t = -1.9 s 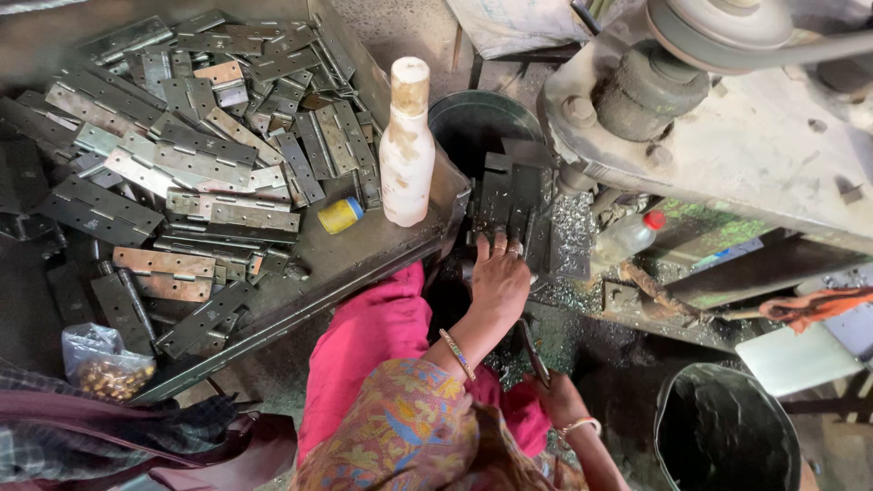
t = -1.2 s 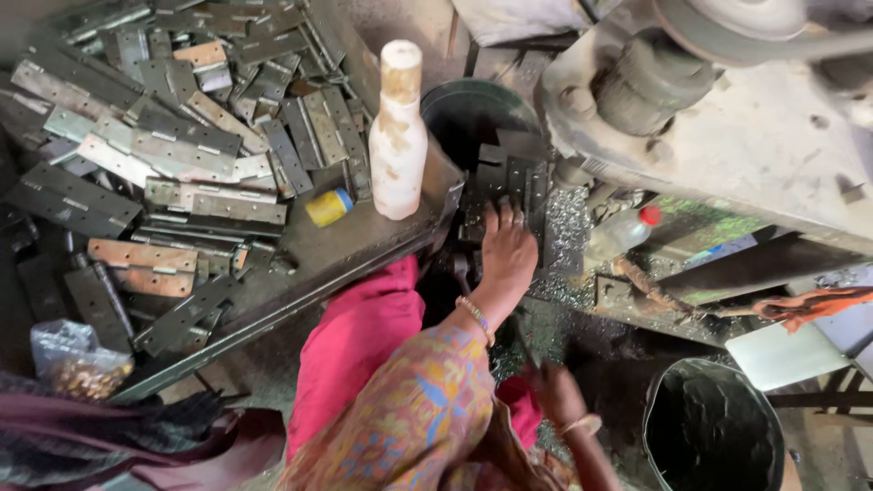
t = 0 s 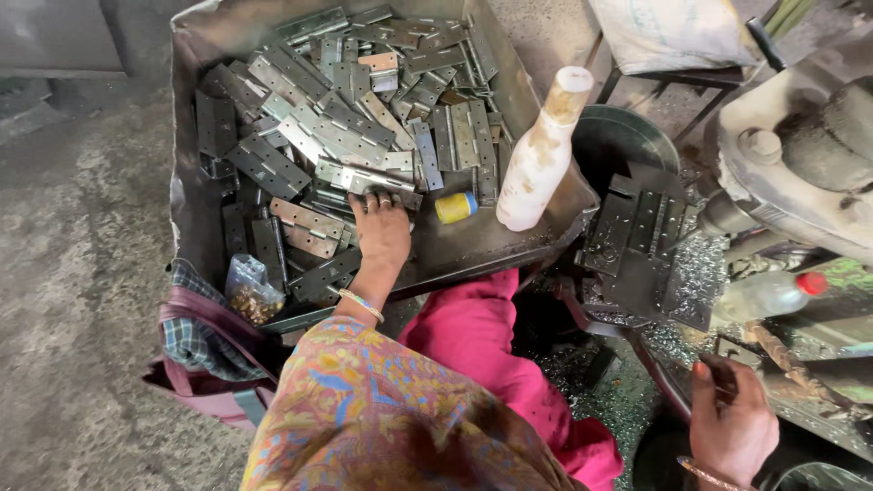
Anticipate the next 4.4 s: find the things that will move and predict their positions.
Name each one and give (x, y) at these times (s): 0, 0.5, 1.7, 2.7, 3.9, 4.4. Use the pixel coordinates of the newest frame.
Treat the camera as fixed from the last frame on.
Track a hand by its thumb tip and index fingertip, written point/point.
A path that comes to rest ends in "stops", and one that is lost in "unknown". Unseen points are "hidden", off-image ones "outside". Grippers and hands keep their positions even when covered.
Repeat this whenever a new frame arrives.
bent metal lever handle: (668, 389) (660, 370) (628, 391) (616, 394) (626, 382) (660, 384)
steel butt hinge: (382, 187) (448, 183) (647, 257) (654, 227) (656, 215) hidden
left hand: (398, 213)/(390, 191) (425, 188)/(434, 179) (628, 302)/(627, 279) (635, 280)/(630, 270) (636, 253)/(635, 234) (682, 296)/(692, 282)
right hand: (697, 362)/(709, 364) (694, 357)/(708, 354) (629, 400)/(642, 409) (619, 416)/(623, 424) (632, 395)/(646, 393) (680, 363)/(691, 360)

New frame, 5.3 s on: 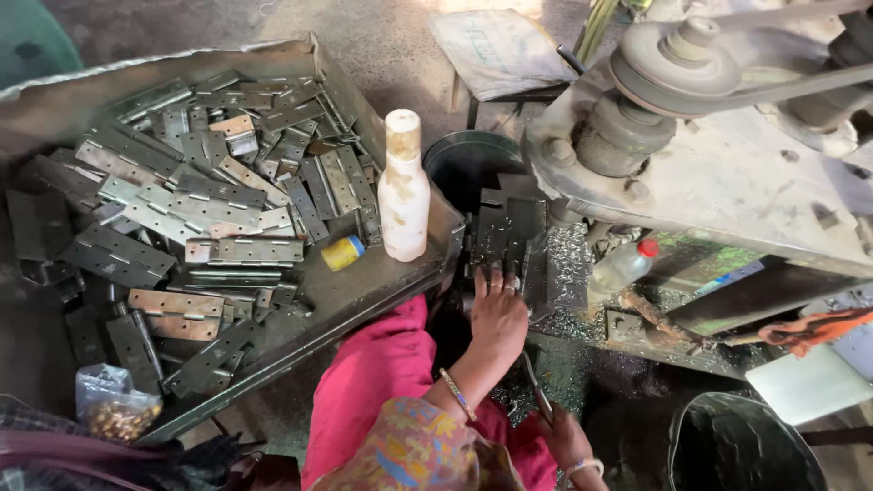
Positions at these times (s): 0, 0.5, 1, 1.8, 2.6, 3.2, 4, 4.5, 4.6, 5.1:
bent metal lever handle: (540, 397) (541, 386) (537, 382) (568, 351) (558, 347) (553, 347) (541, 387) (538, 388) (543, 389) (545, 385)
steel butt hinge: (505, 259) (511, 245) (512, 231) (525, 218) (525, 218) (525, 218) (525, 218) hidden hidden hidden
steel butt hinge: (256, 251) (256, 251) (256, 251) (256, 251) (267, 225) (430, 265) (511, 255) (511, 238) (512, 237) (521, 228)
left hand: (525, 309)/(515, 287) (518, 288)/(512, 272) (513, 267)/(506, 266) (340, 256)/(330, 243) (302, 240)/(301, 241) (405, 259)/(415, 247) (522, 301)/(514, 294) (525, 277)/(520, 250) (524, 280)/(519, 265) (519, 265)/(517, 254)
right hand: (533, 416)/(545, 410) (541, 403)/(542, 409) (540, 396)/(555, 404) (593, 343)/(602, 344) (583, 336)/(595, 331) (574, 338)/(584, 339) (535, 399)/(549, 397) (535, 400)/(548, 402) (537, 401)/(541, 393) (546, 407)/(550, 416)

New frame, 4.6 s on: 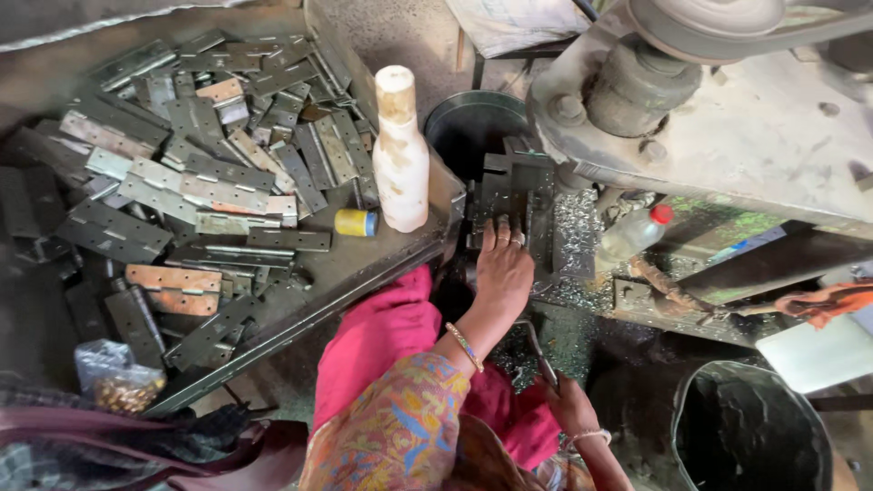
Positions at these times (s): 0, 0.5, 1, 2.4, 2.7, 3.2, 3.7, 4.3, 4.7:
bent metal lever handle: (544, 366) (546, 361) (546, 355) (537, 367) (540, 347) (532, 371) (530, 365) (561, 328) (558, 320)
steel butt hinge: (510, 213) (519, 203) (509, 188) hidden hidden hidden hidden hidden hidden
steel butt hinge: hidden hidden hidden (507, 225) (509, 221) (511, 210) (503, 191) (523, 190) (523, 190)
left hand: (525, 257)/(520, 241) (520, 241)/(518, 229) (520, 226)/(516, 211) (527, 281)/(512, 256) (517, 265)/(507, 249) (518, 254)/(509, 233) (516, 232)/(510, 201) (319, 248)/(308, 209) (315, 231)/(323, 223)
right hand: (537, 377)/(543, 369) (547, 382)/(551, 391) (550, 366)/(559, 361) (529, 380)/(538, 378) (549, 381)/(556, 374) (532, 382)/(541, 384) (534, 384)/(551, 381) (582, 329)/(600, 322) (578, 319)/(591, 315)

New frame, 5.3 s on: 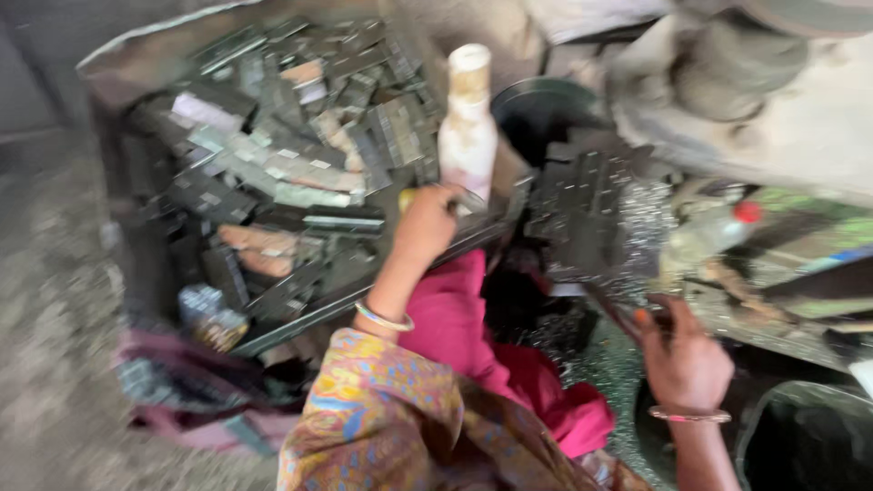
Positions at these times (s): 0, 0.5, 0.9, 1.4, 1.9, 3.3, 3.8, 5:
bent metal lever handle: (617, 316) (639, 314) (637, 311) (635, 316) (636, 333) (621, 355) (630, 338) (614, 376)
dark steel butt hinge: (461, 202) (389, 206) (381, 183) (626, 216) (605, 230) (614, 182) hidden hidden
dark steel butt hinge: hidden hidden hidden hidden hidden hidden (604, 255) (606, 229)
left hand: (457, 210)/(467, 198) (385, 212)/(386, 205) (369, 198)/(360, 187) (587, 233)/(585, 228) (596, 278)/(595, 268) (604, 231)/(599, 228) (597, 281)/(595, 250) (606, 283)/(603, 270)
right hand: (641, 314)/(664, 299) (660, 308)/(675, 312) (660, 308)/(681, 306) (658, 318)/(674, 318) (644, 344)/(663, 340) (625, 392)/(638, 393) (651, 375)/(662, 354) (615, 397)/(624, 394)

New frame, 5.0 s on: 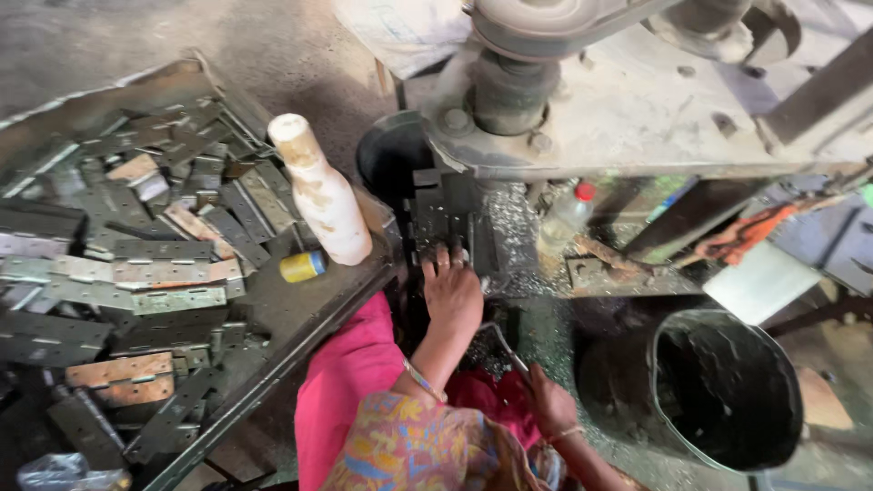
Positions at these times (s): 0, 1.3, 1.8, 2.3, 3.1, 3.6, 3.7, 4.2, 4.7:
bent metal lever handle: (516, 360) (514, 361) (515, 353) (505, 323) (503, 317) (505, 317) (508, 319) (512, 330) (512, 350)
dark steel butt hinge: (456, 237) (452, 210) (450, 189) (459, 194) (459, 194) (459, 194) (459, 194) hidden hidden
steel butt hinge: hidden hidden hidden (208, 284) (181, 274) (386, 251) (443, 254) (464, 226) (463, 218)
left hand: (470, 285)/(465, 274) (461, 247)/(456, 234) (460, 227)/(456, 221) (232, 294)/(225, 282) (178, 286)/(172, 262) (368, 278)/(375, 264) (444, 281)/(448, 269) (471, 271)/(469, 271) (469, 258)/(467, 259)
right hand: (522, 379)/(529, 372) (507, 370)/(513, 367) (512, 376)/(526, 377) (530, 328)/(541, 316) (524, 332)/(538, 314) (519, 332)/(535, 322) (517, 330)/(534, 319) (517, 356)/(532, 348) (516, 362)/(527, 360)

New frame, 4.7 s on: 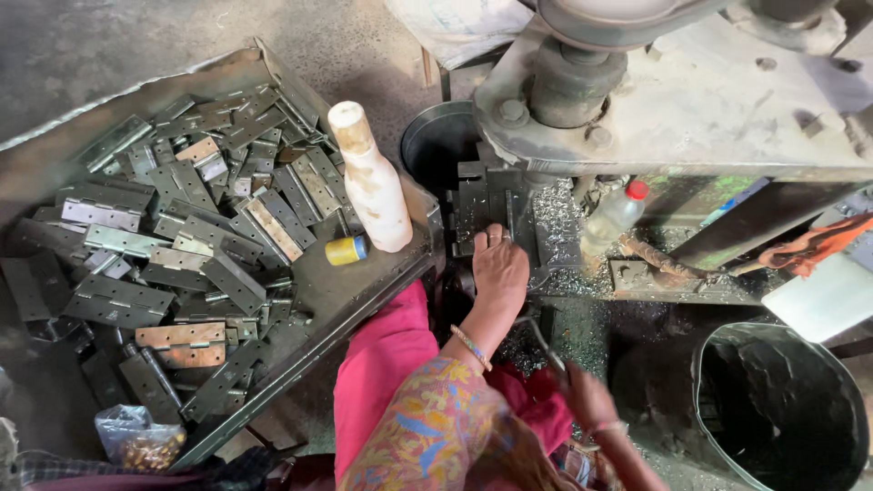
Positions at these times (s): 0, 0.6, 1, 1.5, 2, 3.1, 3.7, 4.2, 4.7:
bent metal lever handle: (550, 355) (550, 359) (553, 366) (565, 323) (551, 318) (549, 333) (549, 335) (552, 350) (550, 343)
steel butt hinge: (507, 218) (497, 203) (498, 194) hidden hidden hidden hidden hidden hidden
steel butt hinge: hidden hidden hidden (510, 274) (493, 246) (499, 237) (496, 227) (499, 228) (499, 196)
left hand: (512, 258)/(510, 260) (503, 247)/(503, 247) (500, 227)/(499, 229) (513, 300)/(522, 286) (499, 288)/(501, 265) (510, 291)/(505, 288) (509, 276)/(503, 274) (506, 270)/(504, 272) (509, 251)/(509, 255)
right hand: (553, 368)/(564, 366) (547, 375)/(561, 376) (539, 378)/(552, 377) (573, 301)/(583, 289) (565, 302)/(579, 295) (549, 352)/(569, 343) (562, 366)/(583, 363) (558, 372)/(570, 372) (555, 362)/(573, 357)

